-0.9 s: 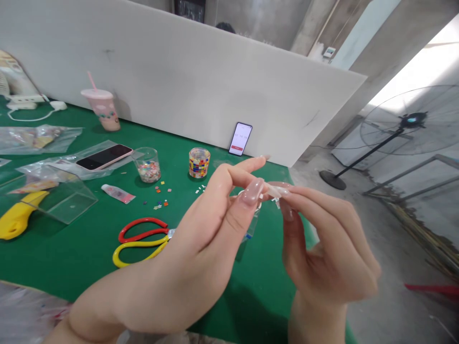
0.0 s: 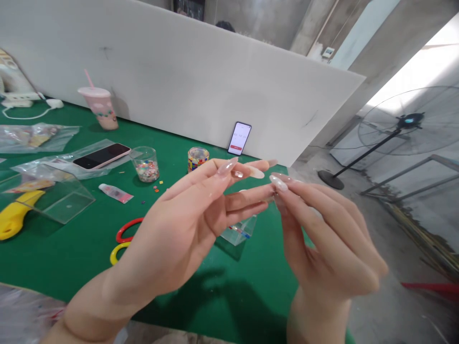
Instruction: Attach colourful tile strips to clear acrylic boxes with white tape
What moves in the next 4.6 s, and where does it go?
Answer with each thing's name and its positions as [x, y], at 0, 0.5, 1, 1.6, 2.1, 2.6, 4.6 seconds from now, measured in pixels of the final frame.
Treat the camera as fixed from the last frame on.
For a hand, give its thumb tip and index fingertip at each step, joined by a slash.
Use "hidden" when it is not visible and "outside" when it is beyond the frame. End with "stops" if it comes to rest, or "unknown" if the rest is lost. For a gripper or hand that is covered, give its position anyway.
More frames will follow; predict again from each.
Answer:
small piece of white tape: [239, 175] hidden hidden hidden [247, 182] [253, 188] hidden
left hand: [237, 160]/[269, 184] [225, 165]/[242, 175] [224, 167]/[235, 177] [221, 162]/[235, 164] [245, 170]/[266, 193] [251, 173]/[281, 202] [241, 160]/[250, 184]
right hand: [287, 195]/[274, 192] [281, 196]/[268, 190] [286, 192]/[274, 185] [290, 197]/[292, 192] [294, 209]/[289, 203] [288, 212]/[288, 201] [327, 217]/[323, 216]

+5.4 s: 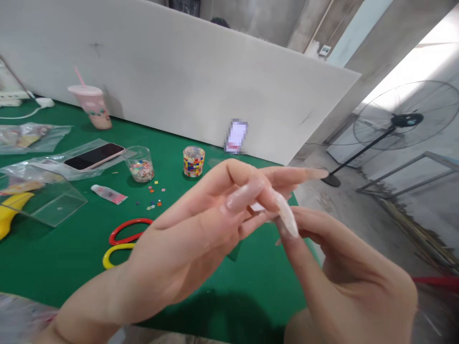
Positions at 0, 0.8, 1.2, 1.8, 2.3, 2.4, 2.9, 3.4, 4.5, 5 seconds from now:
clear acrylic box with colourful tile strip: [225, 244] [225, 244] [225, 244] [225, 244] [225, 244] [225, 244] [225, 244] [225, 244] [225, 244] [230, 225]
small piece of white tape: hidden [234, 177] [236, 177] [231, 176] [227, 180] [233, 185] [251, 196] [222, 165] hidden hidden
right hand: [279, 223]/[272, 229] [289, 230]/[284, 230] [287, 227]/[278, 225] [275, 226]/[271, 220] [278, 228]/[274, 216] [278, 227]/[275, 215] [275, 222]/[268, 224] [275, 230]/[290, 261] [337, 238]/[276, 239] [234, 210]/[238, 204]

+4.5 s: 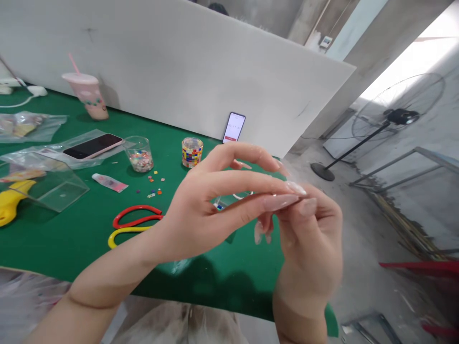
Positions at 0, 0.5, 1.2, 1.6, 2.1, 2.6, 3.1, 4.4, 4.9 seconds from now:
clear acrylic box with colourful tile strip: [222, 204] [226, 210] [289, 143] [254, 144] [224, 198] stops
left hand: [281, 193]/[302, 199] [242, 128]/[253, 136] [210, 107]/[220, 106] [204, 125]/[211, 125] [201, 115]/[210, 118] [217, 122]/[230, 127] [257, 158]/[265, 162] [288, 279]/[299, 244] unknown
right hand: [305, 192]/[262, 202] [230, 196]/[233, 192] [293, 166]/[314, 145] [268, 163]/[266, 148] [230, 187]/[232, 186] [244, 168]/[243, 172] [319, 149]/[262, 191] unknown

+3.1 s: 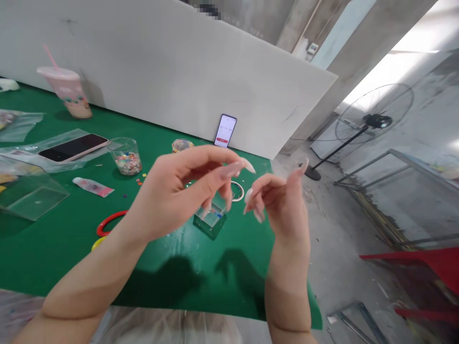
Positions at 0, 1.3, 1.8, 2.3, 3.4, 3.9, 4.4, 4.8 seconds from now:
small piece of white tape: hidden hidden hidden hidden [260, 241] [271, 248] [271, 252] [273, 232]
left hand: [244, 170]/[251, 174] [274, 285]/[285, 249] unknown

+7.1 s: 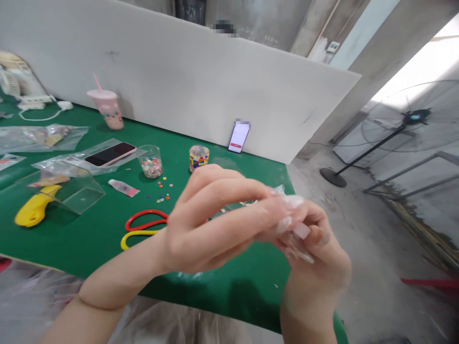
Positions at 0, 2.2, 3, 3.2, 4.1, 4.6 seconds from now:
left hand: [265, 222]/[280, 214] [248, 232]/[275, 231] [250, 224]/[300, 227] [261, 223]/[283, 234] [283, 241]/[318, 229] [267, 207]/[289, 197]
right hand: [298, 227]/[289, 231] [299, 221]/[284, 260] [306, 219]/[282, 229] [307, 227]/[278, 240] [275, 247]/[276, 244] [267, 214]/[265, 208]

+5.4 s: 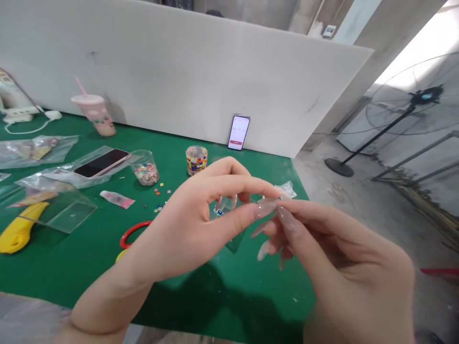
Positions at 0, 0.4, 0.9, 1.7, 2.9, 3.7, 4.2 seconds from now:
left hand: [263, 203]/[286, 199] [272, 200]/[298, 199] [274, 199]/[299, 194] [274, 205]/[298, 206] [286, 206]/[298, 203] [281, 210]/[298, 203] [280, 209]/[298, 201]
right hand: [279, 213]/[273, 214] [279, 208]/[275, 213] [275, 213]/[269, 216] [279, 218]/[274, 221] [281, 223]/[275, 224] [281, 224]/[275, 231] [283, 222]/[277, 227]

